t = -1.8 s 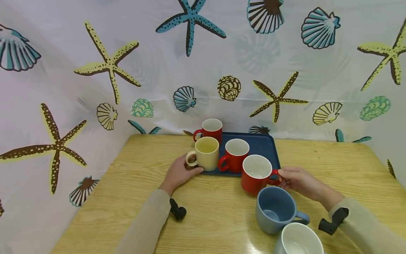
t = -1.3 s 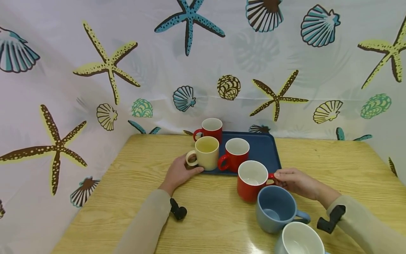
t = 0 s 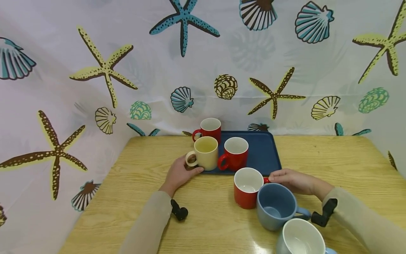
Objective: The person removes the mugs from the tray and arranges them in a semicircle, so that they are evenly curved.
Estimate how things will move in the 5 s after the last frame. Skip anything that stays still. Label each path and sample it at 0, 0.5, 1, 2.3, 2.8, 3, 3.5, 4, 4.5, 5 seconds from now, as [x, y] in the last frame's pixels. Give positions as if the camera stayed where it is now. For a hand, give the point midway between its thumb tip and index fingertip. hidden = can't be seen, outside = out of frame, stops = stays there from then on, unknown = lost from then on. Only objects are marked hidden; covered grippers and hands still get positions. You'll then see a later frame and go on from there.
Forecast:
left hand: [191, 159] [190, 159] [190, 159] [191, 159] [189, 156] [186, 153] [180, 148] [183, 151] [183, 150] [186, 148]
right hand: [253, 177] [256, 172] [263, 163] [258, 163] stops

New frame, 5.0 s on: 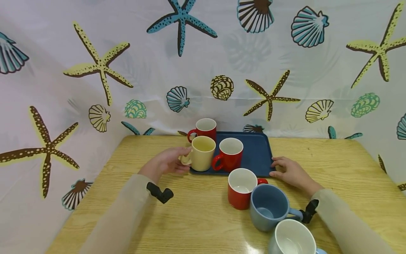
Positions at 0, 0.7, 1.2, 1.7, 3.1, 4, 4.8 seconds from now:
pale yellow mug: [203, 153] [198, 155] [197, 162] [197, 171] [211, 187] stops
left hand: [181, 148] [176, 151] [172, 159] [172, 168] [184, 178] [187, 178] [193, 163]

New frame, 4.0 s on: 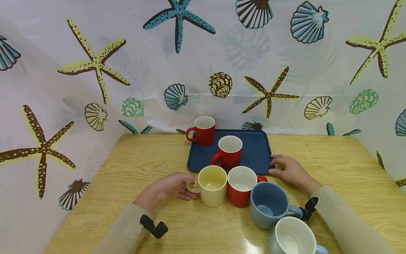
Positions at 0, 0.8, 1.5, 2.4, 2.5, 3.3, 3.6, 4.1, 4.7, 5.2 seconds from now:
red mug with white interior: [230, 152] [230, 152] [230, 152] [230, 153] [230, 152] [231, 151] [229, 151] [225, 151] [218, 151] [214, 148]
left hand: [186, 176] [192, 162] [200, 152] [208, 154] [208, 153] [209, 148] [206, 147] [201, 148] [195, 149] [190, 148]

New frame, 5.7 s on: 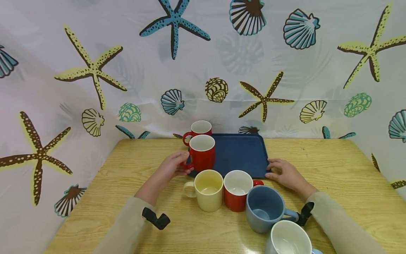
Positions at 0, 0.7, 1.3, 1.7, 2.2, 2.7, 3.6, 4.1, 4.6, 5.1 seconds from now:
red mug with white interior: [202, 153] [187, 158] [174, 169] [168, 179] [165, 194] [174, 204] [184, 208] stops
left hand: [179, 154] [165, 161] [152, 173] [145, 184] [140, 198] [145, 208] [156, 208] [160, 206] [153, 195] [157, 182]

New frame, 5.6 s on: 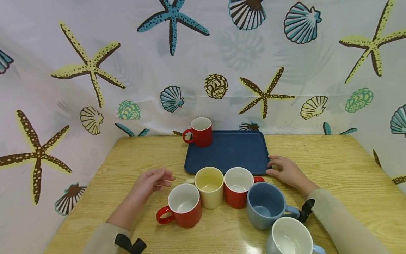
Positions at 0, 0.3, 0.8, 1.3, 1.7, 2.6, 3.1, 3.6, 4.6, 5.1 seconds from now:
red mug with white interior: [202, 132] [202, 132] [202, 132] [202, 132] [202, 132] [202, 132] [202, 133] [205, 133] [202, 137] [201, 140]
left hand: [163, 166] [164, 159] [168, 150] [173, 138] [173, 129] [179, 130] [182, 130] [186, 131] [182, 135] [181, 138]

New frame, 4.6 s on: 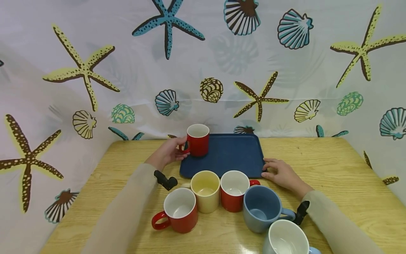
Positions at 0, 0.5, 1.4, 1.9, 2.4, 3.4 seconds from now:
red mug with white interior: [198, 140] [197, 144] [186, 147] [182, 151] [177, 156] [152, 181]
left hand: [178, 139] [177, 141] [165, 147] [161, 152] [154, 158] [129, 186]

